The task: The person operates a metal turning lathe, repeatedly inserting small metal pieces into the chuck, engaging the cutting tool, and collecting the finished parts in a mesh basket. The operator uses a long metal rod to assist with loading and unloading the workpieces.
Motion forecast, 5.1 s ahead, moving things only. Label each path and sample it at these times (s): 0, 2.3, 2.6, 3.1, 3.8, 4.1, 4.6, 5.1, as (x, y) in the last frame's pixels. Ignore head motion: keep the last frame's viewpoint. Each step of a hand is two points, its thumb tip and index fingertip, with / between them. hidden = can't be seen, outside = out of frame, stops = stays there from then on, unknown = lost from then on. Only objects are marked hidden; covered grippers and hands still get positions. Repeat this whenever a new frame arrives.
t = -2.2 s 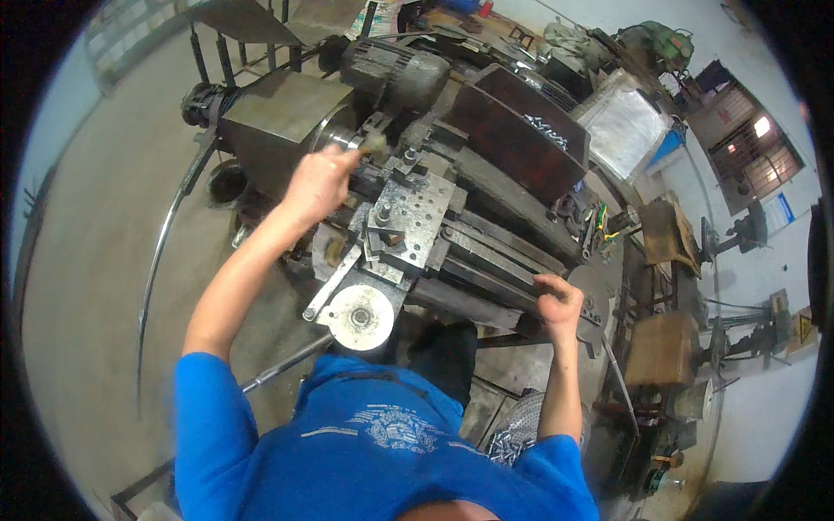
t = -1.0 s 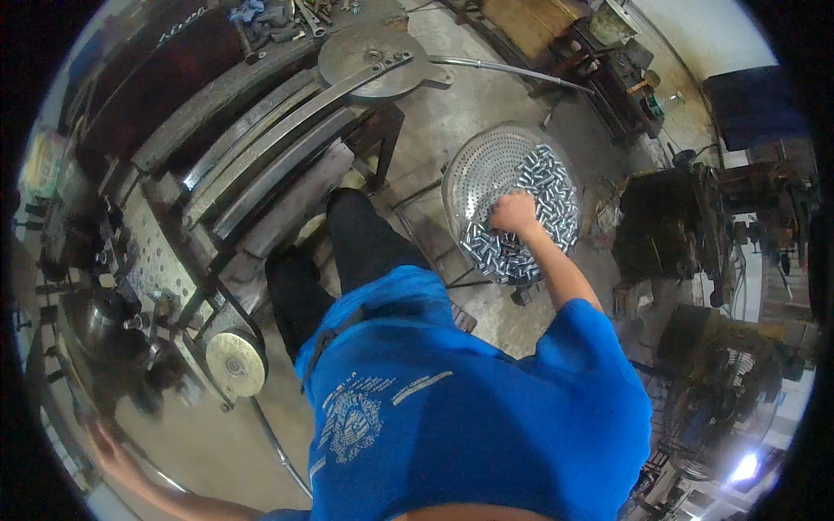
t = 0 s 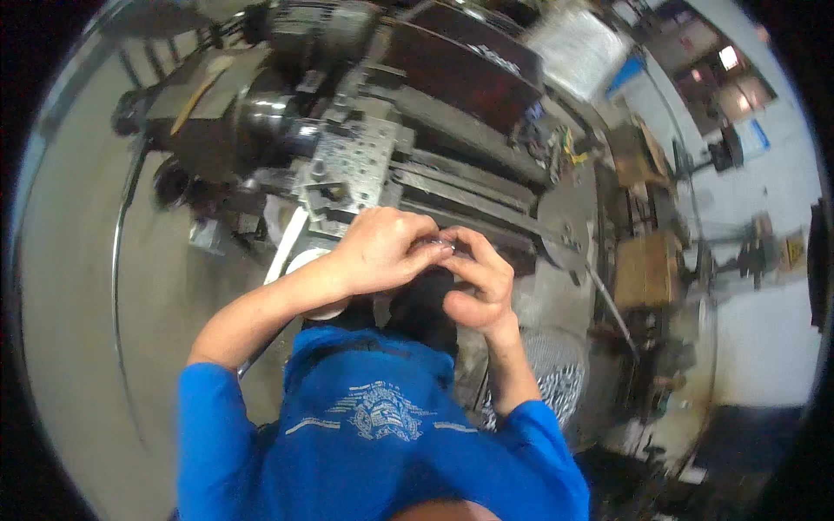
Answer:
small metal workpiece: (442, 244) (313, 112) (305, 117) stops
long steel chuck lever: (120, 234) (88, 254) stops
cross-slide lever with pale disc: (261, 346) (261, 346) (261, 346) (261, 346) (258, 347) (262, 346) (264, 345) (281, 335)
carriage feed lever with dark disc: (610, 306) (610, 306) (610, 306) (610, 306) (599, 301) (592, 312) (570, 316) hidden
left hand: (440, 251)/(431, 240) (74, 291)/(73, 287) (153, 244)/(151, 239) (191, 240)/(186, 233) (261, 366)/(258, 347) (274, 360)/(276, 348) (276, 361)/(279, 346) (290, 351)/(286, 343)
right hand: (448, 295)/(442, 256) (328, 131)/(315, 109) (466, 193)/(449, 156) (576, 282)/(575, 259) (605, 322)/(613, 317) (598, 339)/(604, 335) (567, 359)/(575, 361) (529, 317)/(544, 304)

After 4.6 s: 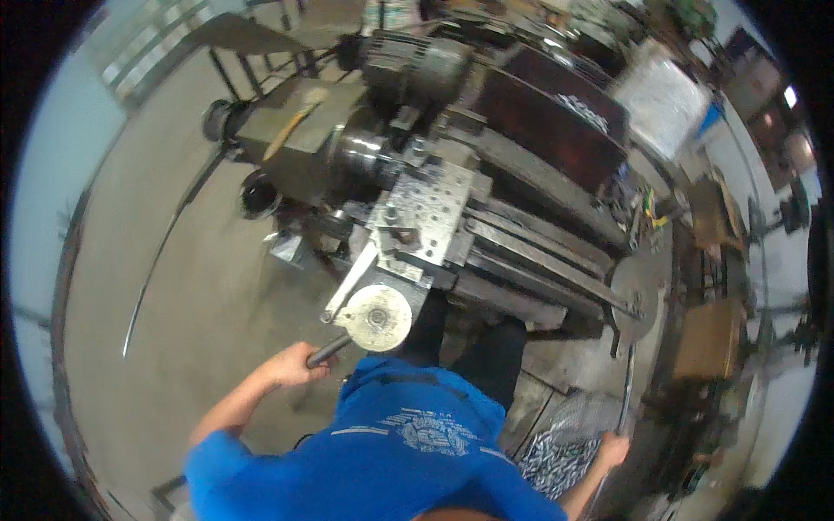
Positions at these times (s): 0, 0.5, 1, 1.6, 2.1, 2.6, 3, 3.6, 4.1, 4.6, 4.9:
cross-slide lever with pale disc: (319, 357) (339, 352) (334, 352) stops
carriage feed lever with dark disc: (627, 391) hidden hidden (611, 407) (605, 429) (613, 417) (614, 413) (611, 414) stops
perforated lathe tool carriage: (424, 211) (440, 213) (436, 208) (435, 204) (439, 207) (432, 211) stops
left hand: (328, 373)/(335, 361) (343, 368)/(342, 360) (346, 364)/(345, 354) (339, 360)/(337, 344) (346, 359)/(349, 353) (348, 365)/(359, 357) stops
right hand: (611, 435)/(620, 438) (584, 385)/(602, 375) (583, 364)/(600, 355) (578, 470)/(585, 471) (561, 502)/(563, 508) (563, 502)/(565, 511) (557, 506)/(559, 510) (554, 505)/(559, 511) (549, 504)/(554, 512) (546, 504)/(548, 513) (540, 505)/(544, 512)

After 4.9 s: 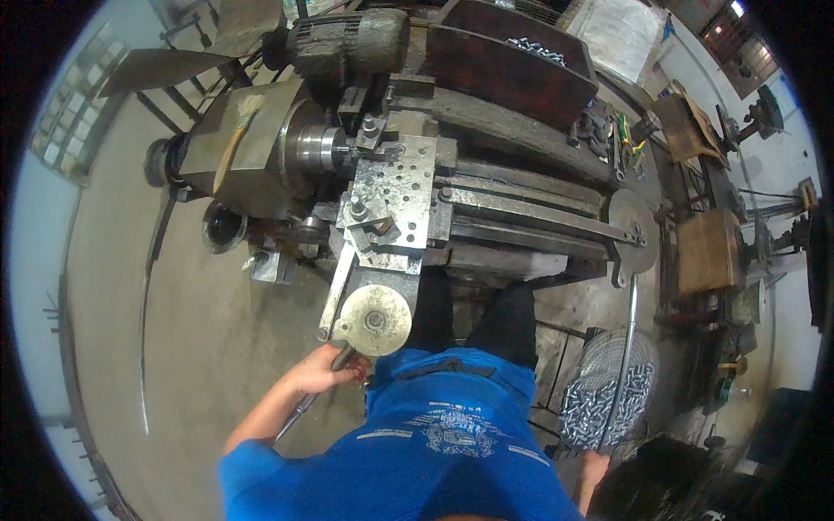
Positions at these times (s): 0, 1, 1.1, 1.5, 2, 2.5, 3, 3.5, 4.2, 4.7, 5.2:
small metal workpiece: (348, 151) (348, 151) (348, 151) (348, 151) (348, 151) (348, 151) (348, 151) (348, 151) (342, 145) (334, 183) (404, 221)
long steel chuck lever: (145, 289) (145, 289) (145, 289) (145, 289) (145, 289) (145, 289) (145, 289) (152, 306) (193, 352) (173, 319) (173, 319)
cross-slide lever with pale disc: (334, 367) (334, 369) (335, 369) (333, 367) (318, 375) (326, 379) stops
carriage feed lever with dark disc: (628, 346) (618, 349) (621, 347) (635, 319) (682, 278) (683, 308) stops
perforated lathe tool carriage: (392, 193) (389, 194) (390, 193) (401, 188) (417, 181) (395, 196) stops
left hand: (355, 374)/(366, 366) (358, 378)/(367, 367) (360, 379)/(368, 367) (356, 373)/(354, 366) (333, 385)/(332, 376) (254, 274)/(247, 268) (269, 263)/(261, 261) (162, 265)/(160, 259) (197, 351)/(195, 361) (219, 283)/(202, 255) (347, 182)/(339, 144)
right hand: (588, 453)/(593, 459) (567, 455)/(576, 458) (572, 452)/(583, 454) (619, 348)/(638, 334) (682, 285)/(689, 280) (647, 323)/(664, 311) (632, 287)/(632, 275) (369, 150)/(354, 132) (348, 159)/(348, 151) (371, 221)/(334, 201) (436, 258)/(409, 237)

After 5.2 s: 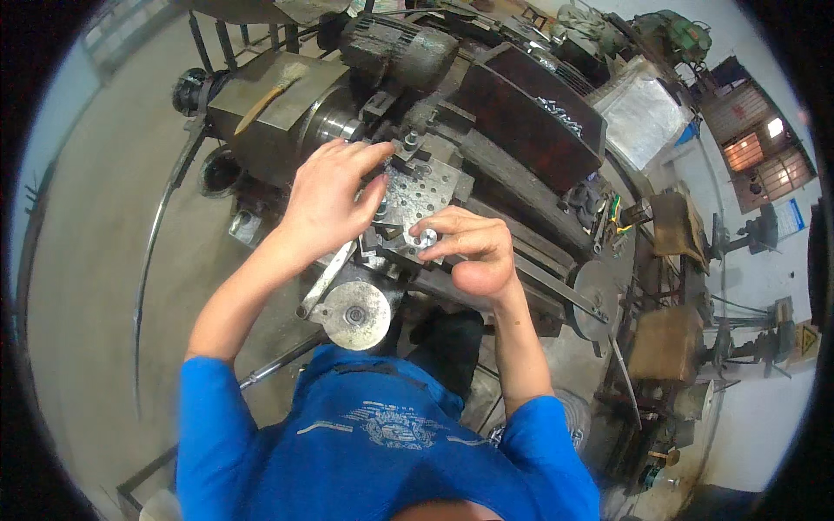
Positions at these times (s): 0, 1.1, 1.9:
small metal workpiece: (426, 237) (459, 204) hidden
left hand: (388, 184)/(392, 148) (343, 200)/(348, 163) (260, 126)/(254, 113)
right hand: (448, 278)/(425, 252) (480, 239)/(462, 212) (490, 257)/(490, 229)

